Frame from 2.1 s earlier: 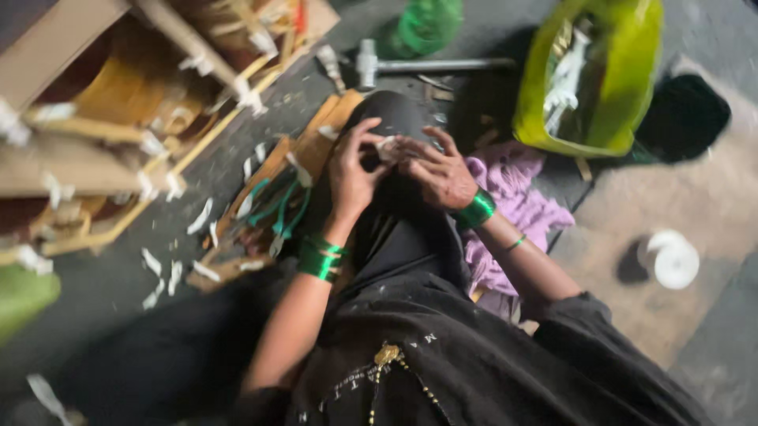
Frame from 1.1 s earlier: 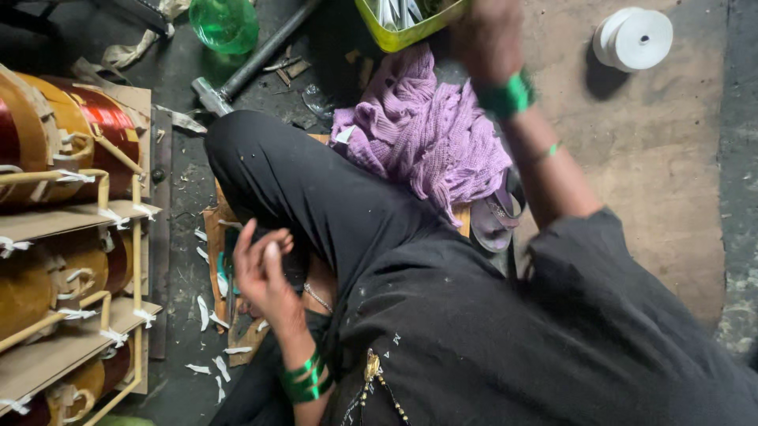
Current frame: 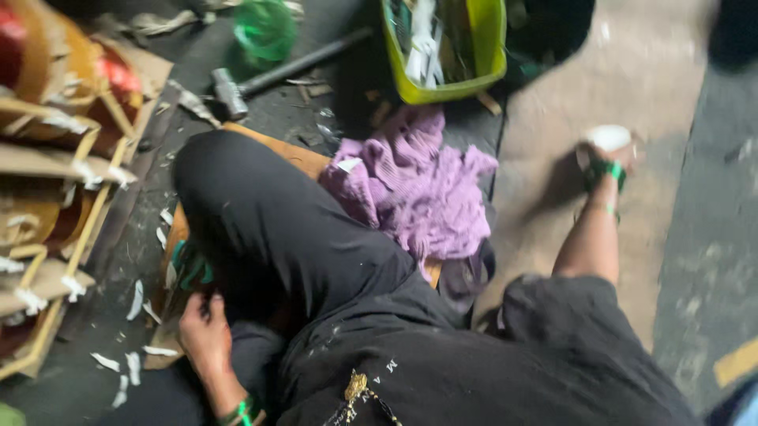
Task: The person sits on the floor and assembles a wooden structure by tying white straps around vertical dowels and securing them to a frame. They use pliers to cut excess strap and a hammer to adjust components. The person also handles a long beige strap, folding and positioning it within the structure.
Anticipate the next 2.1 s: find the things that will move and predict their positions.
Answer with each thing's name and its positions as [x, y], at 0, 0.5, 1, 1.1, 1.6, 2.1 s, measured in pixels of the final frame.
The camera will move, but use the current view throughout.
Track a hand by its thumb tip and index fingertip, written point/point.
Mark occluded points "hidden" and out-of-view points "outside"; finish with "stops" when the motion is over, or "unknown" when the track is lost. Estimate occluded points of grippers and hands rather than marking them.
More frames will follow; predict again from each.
large white tape roll: [608, 141] [576, 103] [529, 45] [517, 30] stops
bunch of teal-handled pliers and hand tools: [187, 270] [187, 270] [172, 280] [183, 271] [168, 270] [196, 234]
left hand: [214, 292]/[203, 287] [262, 275]/[261, 274] [216, 280]/[210, 275] [222, 276]/[216, 268] [205, 297]/[195, 290] [228, 301]/[213, 286]

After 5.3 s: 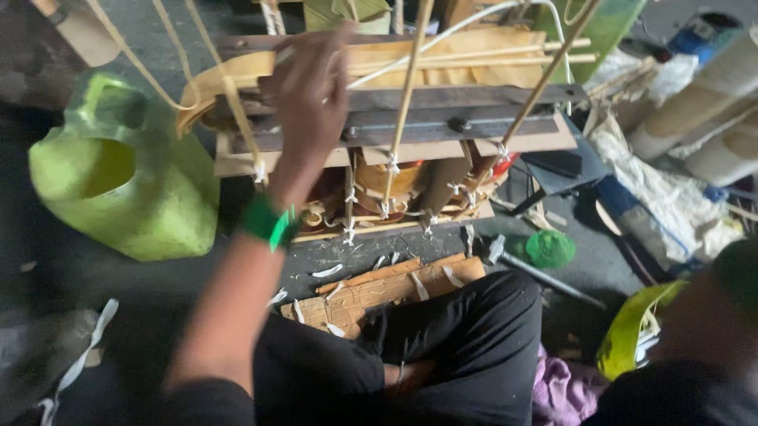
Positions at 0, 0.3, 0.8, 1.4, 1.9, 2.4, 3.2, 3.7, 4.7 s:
long beige paper strip: hidden [428, 299] [450, 330] [487, 335] [492, 340] [495, 342] [492, 323] [495, 329] [491, 348]
torn-off beige paper piece: hidden hidden hidden hidden hidden hidden [381, 342] [406, 286] [405, 288]
left hand: [349, 72]/[348, 48] [449, 351]/[479, 321] [350, 325]/[363, 314] [459, 324]/[470, 284] [472, 328]/[465, 320] [463, 323]/[450, 322] [410, 282]/[408, 294] [461, 322]/[461, 305] [443, 314]/[447, 324]
right hand: [678, 179]/[681, 173] [465, 359]/[460, 349] [528, 332]/[531, 326] [548, 349]/[551, 339] [556, 357]/[561, 348] [570, 351]/[566, 347] [557, 345]/[552, 343] [552, 342]/[550, 341] [562, 386]/[555, 377]

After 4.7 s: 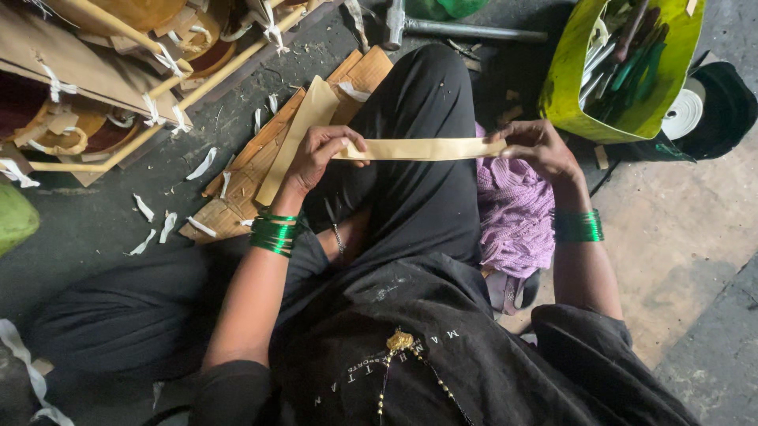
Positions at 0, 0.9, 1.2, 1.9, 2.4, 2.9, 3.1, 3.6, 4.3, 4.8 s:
long beige paper strip: [420, 149] [293, 153] [271, 193] [140, 313] [267, 249] [220, 243] [183, 224] [140, 148] [112, 179] [79, 157]
left hand: [351, 141]/[361, 149] [245, 203]/[252, 195] [222, 256]/[238, 230] [44, 326]/[58, 303] [219, 178]/[221, 165] [157, 195]/[161, 182] [106, 191]/[84, 176] outside outside outside
right hand: [505, 148]/[496, 143] [501, 0]/outside [467, 8]/outside outside [265, 186]/[205, 168] [219, 167]/[185, 169] [137, 173]/[123, 157] [72, 117]/[81, 108] [20, 122]/[24, 111] [13, 144]/outside

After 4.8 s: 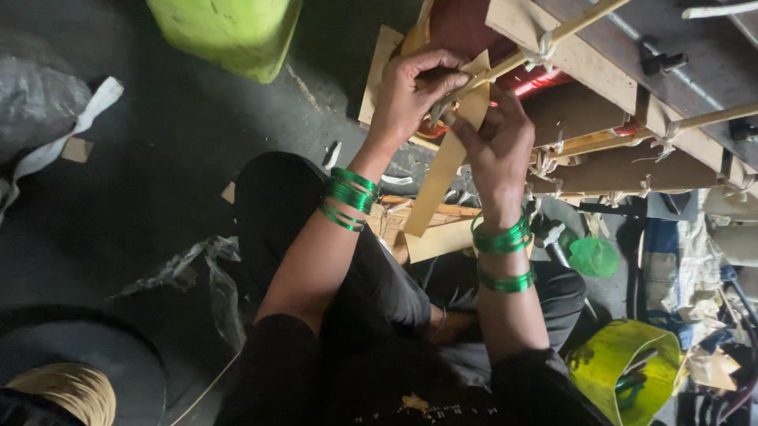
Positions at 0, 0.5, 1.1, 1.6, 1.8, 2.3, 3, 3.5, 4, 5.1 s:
long beige paper strip: [450, 150] [493, 113] [476, 115] [464, 84] [392, 96] [402, 72] [507, 94] [461, 107] hidden outside
left hand: [465, 79]/[462, 72] [449, 102]/[456, 89] [456, 98]/[454, 82] [436, 97]/[427, 76] [445, 88]/[448, 87] [454, 86]/[461, 69] [470, 85]/[469, 75] [456, 105]/[453, 82] [424, 82]/[419, 91] [465, 78]/[463, 72]
right hand: [459, 118]/[476, 96] [511, 123]/[514, 110] [480, 147]/[487, 145] [425, 87]/[436, 91] [493, 112]/[503, 97] [470, 100]/[495, 85] [498, 139]/[524, 121] [441, 157]/[447, 152] [555, 246]/[570, 231] [493, 184]/[532, 155]

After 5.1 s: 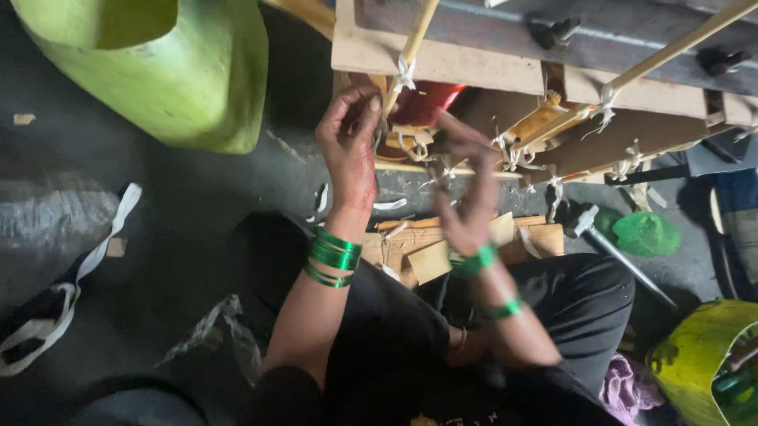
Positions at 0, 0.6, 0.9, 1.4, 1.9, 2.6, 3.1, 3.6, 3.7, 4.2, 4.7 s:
long beige paper strip: [310, 14] [358, 57] [427, 122] [357, 133] [323, 13] [414, 117] [406, 123] [336, 94] [333, 74] [392, 102] [414, 107]
left hand: [379, 102]/[376, 97] [395, 100]/[392, 95] [392, 105]/[392, 90] [389, 116]/[386, 104] [384, 102]/[372, 94] [396, 95]/[397, 91] [390, 107]/[388, 94] [373, 108]/[382, 110] [374, 99]/[380, 105] [375, 100]/[385, 101] [388, 91]/[386, 85]
right hand: [447, 192]/[471, 154] [408, 126]/[417, 91] [433, 158]/[446, 134] [359, 162]/[371, 148] [408, 161]/[402, 150] [410, 140]/[425, 95] [412, 154]/[420, 153] [406, 136]/[410, 117] [415, 133]/[422, 110] [409, 141]/[414, 111] [421, 117]/[432, 102]

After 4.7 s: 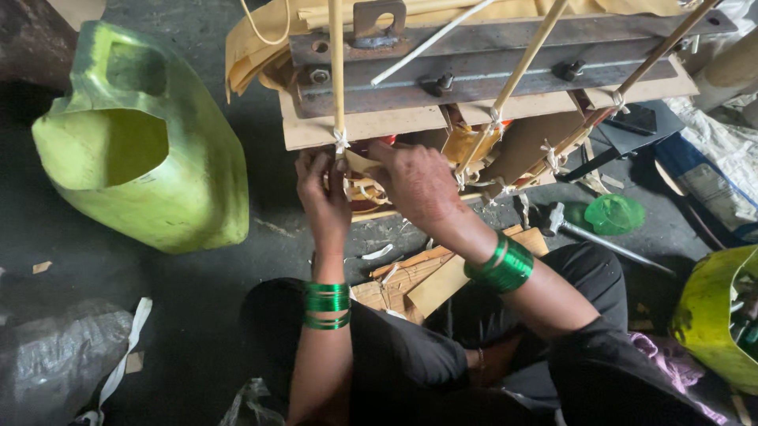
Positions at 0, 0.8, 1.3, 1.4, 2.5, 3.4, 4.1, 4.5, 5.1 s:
long beige paper strip: [362, 164] [340, 172] [321, 180] [316, 175] [357, 145] hidden hidden hidden [321, 167]
left hand: [339, 159]/[337, 155] [326, 166]/[333, 169] [323, 169]/[326, 163] [323, 170]/[330, 168] [353, 146]/[356, 136] [343, 160]/[339, 163] [334, 168]/[336, 164] [336, 165]/[338, 172] [307, 159]/[318, 172]
right hand: [369, 170]/[374, 157] [367, 183]/[366, 164] [352, 210]/[344, 180] [352, 210]/[340, 183] [389, 176]/[369, 164] [366, 168]/[342, 173] [348, 175]/[340, 161] [387, 241]/[367, 224] [476, 247]/[485, 241]

